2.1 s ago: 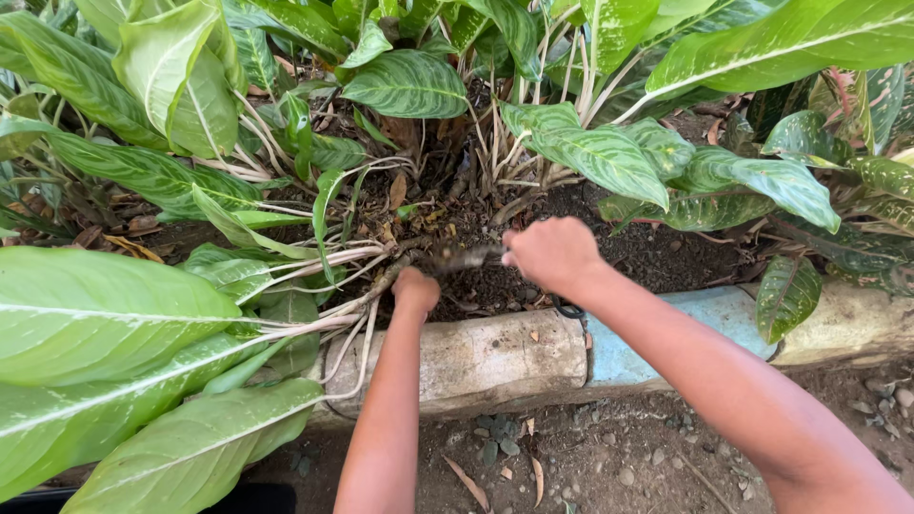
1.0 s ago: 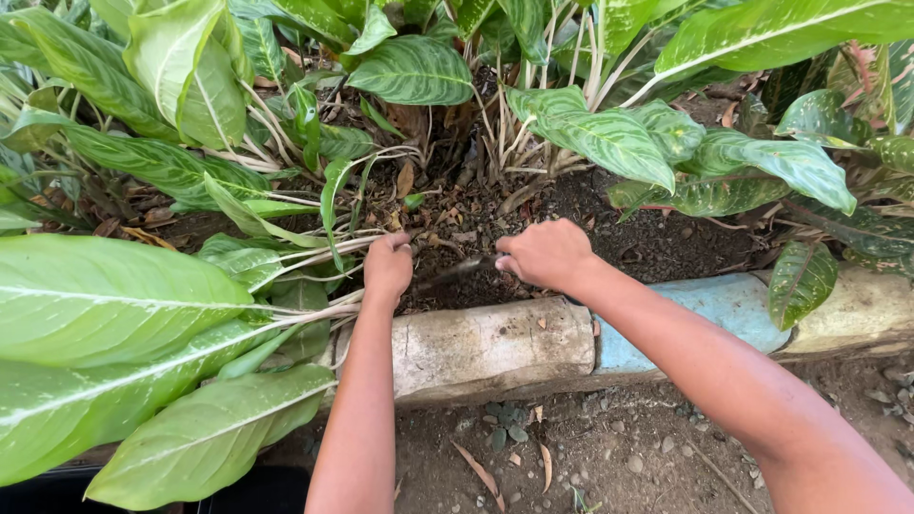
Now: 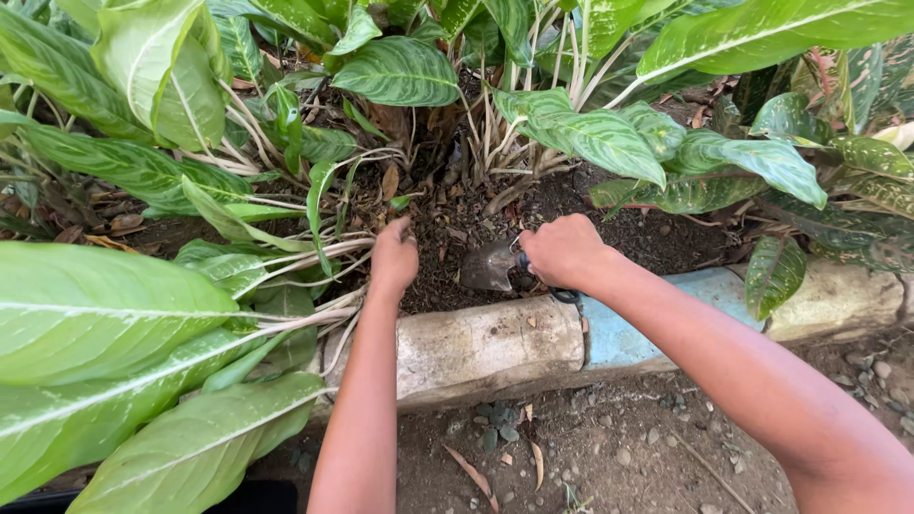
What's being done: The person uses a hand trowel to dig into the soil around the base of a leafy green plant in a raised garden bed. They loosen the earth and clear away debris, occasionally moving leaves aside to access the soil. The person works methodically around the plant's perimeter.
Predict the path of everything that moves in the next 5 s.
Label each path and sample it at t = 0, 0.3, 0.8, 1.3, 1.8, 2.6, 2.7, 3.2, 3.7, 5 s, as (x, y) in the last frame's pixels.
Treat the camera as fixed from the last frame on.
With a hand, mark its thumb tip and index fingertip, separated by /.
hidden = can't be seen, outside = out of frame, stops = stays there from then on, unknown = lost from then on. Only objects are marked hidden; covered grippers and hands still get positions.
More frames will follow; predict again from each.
hand trowel with black handle: (507, 264) (518, 268) (506, 224) (455, 178) (472, 256) (456, 181) (451, 168) (471, 167) (471, 210) (469, 280)
left hand: (412, 236)/(407, 215) (417, 261)/(419, 243) (415, 267)/(415, 249) (428, 266)/(422, 252) (444, 268)/(438, 273) (495, 308)/(489, 279) (493, 308)/(493, 294) (405, 218)/(409, 194) (395, 261)/(406, 245) (392, 263)/(403, 246)
right hand: (532, 264)/(539, 247) (549, 253)/(554, 258) (506, 222)/(522, 220) (471, 184)/(491, 193) (469, 234)/(481, 226) (474, 181)/(485, 183) (475, 180)/(488, 177) (470, 188)/(483, 193) (506, 220)/(494, 205) (491, 271)/(499, 269)

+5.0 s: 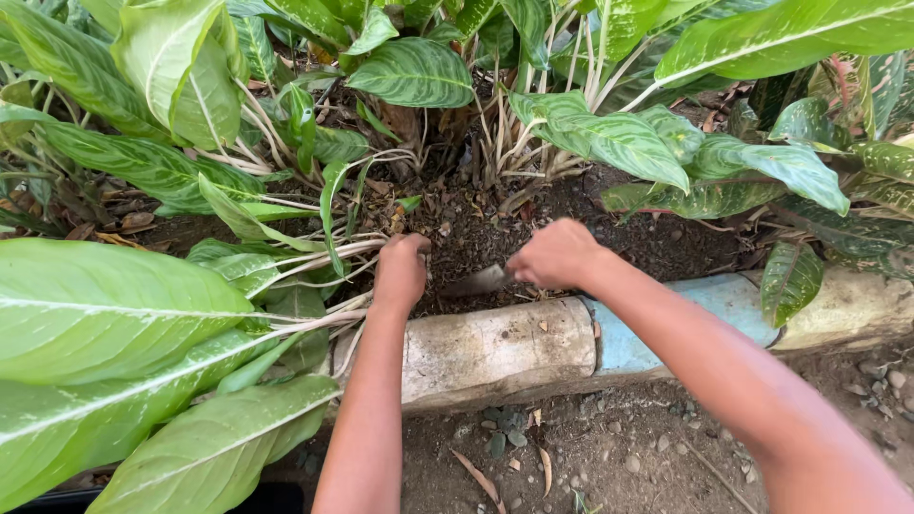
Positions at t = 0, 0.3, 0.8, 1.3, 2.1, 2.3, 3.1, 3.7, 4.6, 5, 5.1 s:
hand trowel with black handle: (493, 277) (499, 218) (552, 252) (669, 221) (556, 209) (560, 180) (559, 195) (560, 208) (499, 203) (463, 272) (469, 241)
leafy green plant with pale stems: (214, 328) (214, 328) (214, 328) (214, 328) (214, 328) (214, 328) (214, 328) (214, 328) (214, 328) (214, 328) (189, 356)
black-handled scissors: (586, 273) (586, 273) (586, 273) (604, 252) (627, 264) stops
left hand: (414, 259)/(425, 241) (421, 258)/(431, 241) (446, 256)/(453, 242) (475, 265)/(485, 250) (471, 289)/(468, 257) (479, 273)/(469, 249) (430, 217)/(442, 196) (474, 286)/(478, 280) (399, 252)/(410, 234) (420, 302)/(410, 283) (397, 314)/(401, 289)
right hand: (516, 268)/(523, 266) (540, 218)/(538, 223) (561, 232)/(580, 238) (631, 246)/(644, 243) (546, 232)/(567, 228) (528, 205)/(542, 208) (528, 238)/(544, 243) (539, 225)/(554, 224) (523, 210)/(525, 210) (482, 263)/(489, 270) (490, 244)/(496, 244)

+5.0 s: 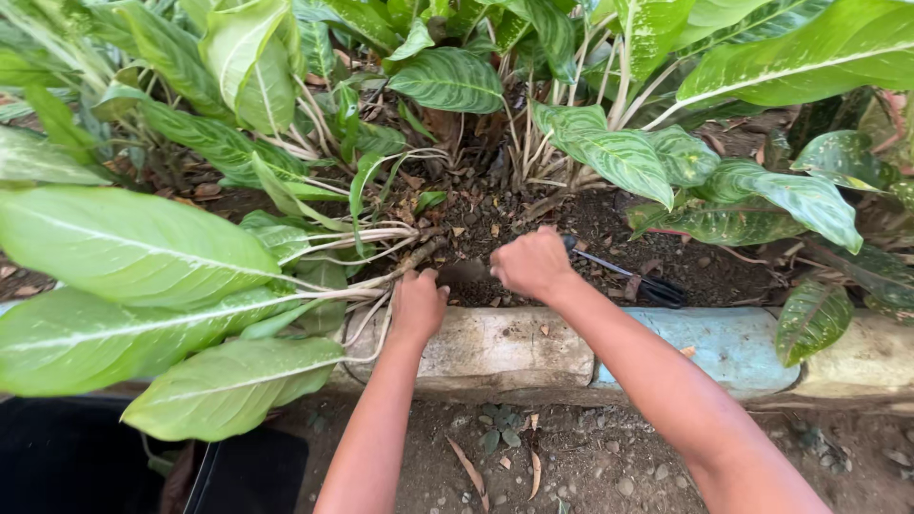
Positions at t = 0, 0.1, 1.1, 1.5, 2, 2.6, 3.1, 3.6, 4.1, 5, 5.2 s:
hand trowel with black handle: (483, 268) (490, 239) (479, 273) (440, 277) (413, 235) (443, 208) (474, 191) (494, 209) (476, 252) (441, 263) (441, 282)
leafy green plant with pale stems: (236, 293) (235, 297) (205, 246) (199, 247) (241, 135) (287, 59) (380, 36) (434, 49) (413, 56) (296, 78) (292, 73)
left hand: (440, 292)/(434, 274) (417, 299)/(424, 277) (336, 285)/(335, 251) (341, 285)/(344, 259) (370, 269)/(350, 244) (333, 200)/(328, 230) (449, 136)/(390, 96) (449, 152)/(413, 124) (447, 153)/(420, 151) (434, 148)/(417, 149) (428, 149)/(411, 154)
right hand: (501, 262)/(507, 269) (510, 245)/(516, 245) (495, 276)/(510, 274) (463, 275)/(466, 273) (429, 240)/(444, 243) (461, 214)/(472, 219) (496, 200)/(500, 207) (511, 216)/(516, 222) (495, 263)/(512, 262) (447, 274)/(462, 278) (447, 288)/(465, 288)

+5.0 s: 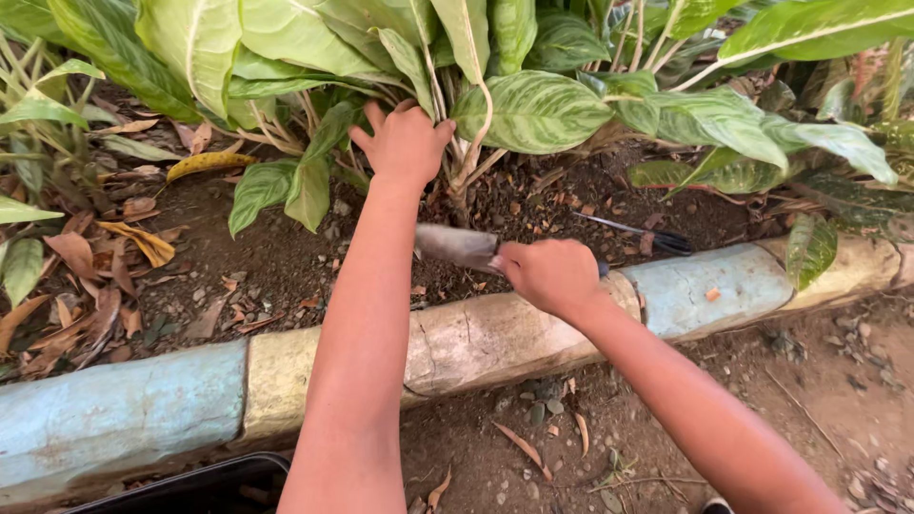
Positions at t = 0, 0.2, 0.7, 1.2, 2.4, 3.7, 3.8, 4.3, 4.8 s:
hand trowel with black handle: (483, 253) (476, 273) (500, 257) (475, 268) (429, 242) (468, 290) (468, 290) (457, 293) (340, 266)
leafy green plant with pale stems: (400, 57) (394, 51) (380, 53) (379, 54) (380, 71) (427, 38) (435, 46) (439, 27) (426, 25)
left hand: (451, 125)/(424, 128) (444, 126)/(418, 135) (426, 119)/(397, 135) (421, 120)/(392, 148) (411, 129)/(383, 154) (425, 119)/(404, 100) (434, 161)/(424, 155) (531, 291)/(509, 280) (375, 278)/(391, 265)
right hand: (499, 264)/(511, 265) (488, 278)/(505, 274) (519, 257)/(530, 255) (495, 265)/(506, 268) (452, 245)/(463, 244) (443, 188)/(419, 147) (447, 180)/(435, 134) (442, 173)/(430, 126) (444, 175)/(434, 124)

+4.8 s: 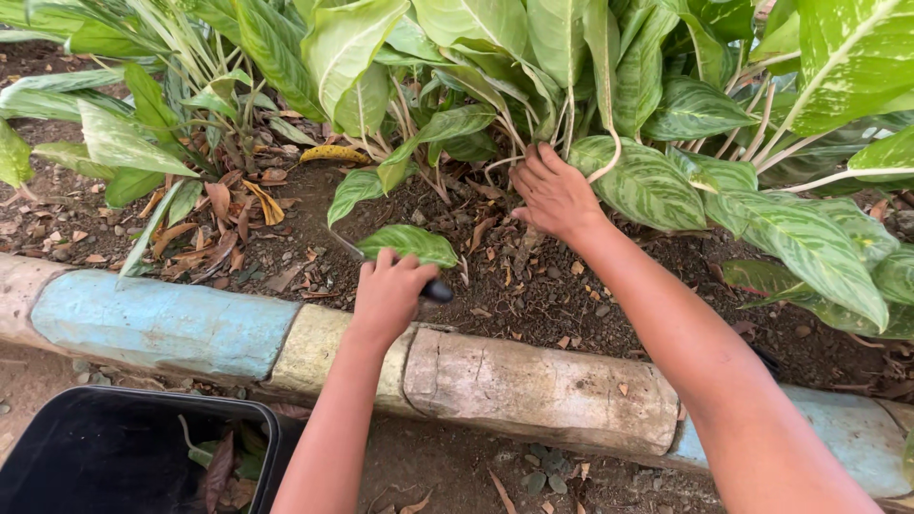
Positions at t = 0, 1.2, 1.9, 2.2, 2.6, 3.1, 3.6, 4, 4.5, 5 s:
hand trowel with black handle: (383, 266) (361, 258) stops
leafy green plant with pale stems: (536, 71) (563, 57) (594, 51) (602, 60) (654, 67) (660, 67) (662, 66) (657, 59) (651, 72) (677, 87)
left hand: (413, 286)/(433, 280) (503, 156)/(464, 102) (558, 166)/(524, 104) (569, 177)/(510, 106) (578, 195)/(521, 117) (481, 146)/(440, 135) (489, 119)/(469, 103) (575, 156)/(527, 89) (571, 169)/(522, 104) (548, 147)/(523, 106)
right hand: (512, 212)/(518, 163) (537, 195)/(543, 168) (516, 159)/(513, 155) (485, 121)/(505, 98) (566, 115)/(570, 83) (584, 113)/(587, 81) (570, 114)/(575, 85) (562, 109)/(572, 81) (513, 113)/(518, 76) (546, 124)/(561, 87)

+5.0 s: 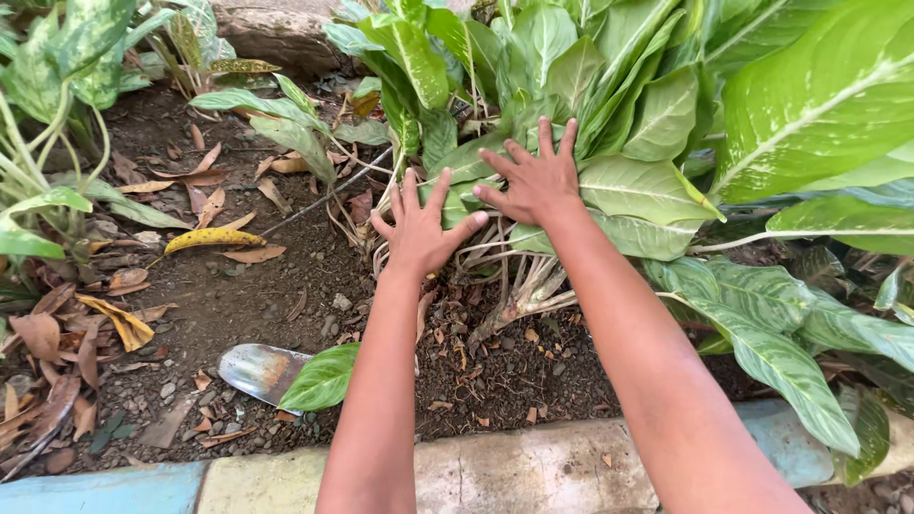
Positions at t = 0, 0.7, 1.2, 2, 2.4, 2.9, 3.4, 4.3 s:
hand trowel with black handle: (277, 378) (261, 388) (276, 345) (290, 342) (270, 338) (288, 347) (300, 338) (286, 304)
leafy green plant with pale stems: (607, 150) (573, 159) (564, 158) (570, 158) (571, 167) (563, 170) (565, 178) (568, 176)
left hand: (485, 221)/(445, 171) (310, 358)/(282, 361) (299, 382)/(274, 384) (278, 385)/(275, 365) (261, 372)/(261, 356) (268, 391)/(276, 349) (295, 373)/(283, 338) (283, 322)/(287, 316)
right hand: (475, 191)/(482, 147) (458, 197)/(469, 156) (460, 193)/(471, 156) (462, 195)/(476, 155) (461, 197)/(475, 160) (456, 201)/(471, 162) stops

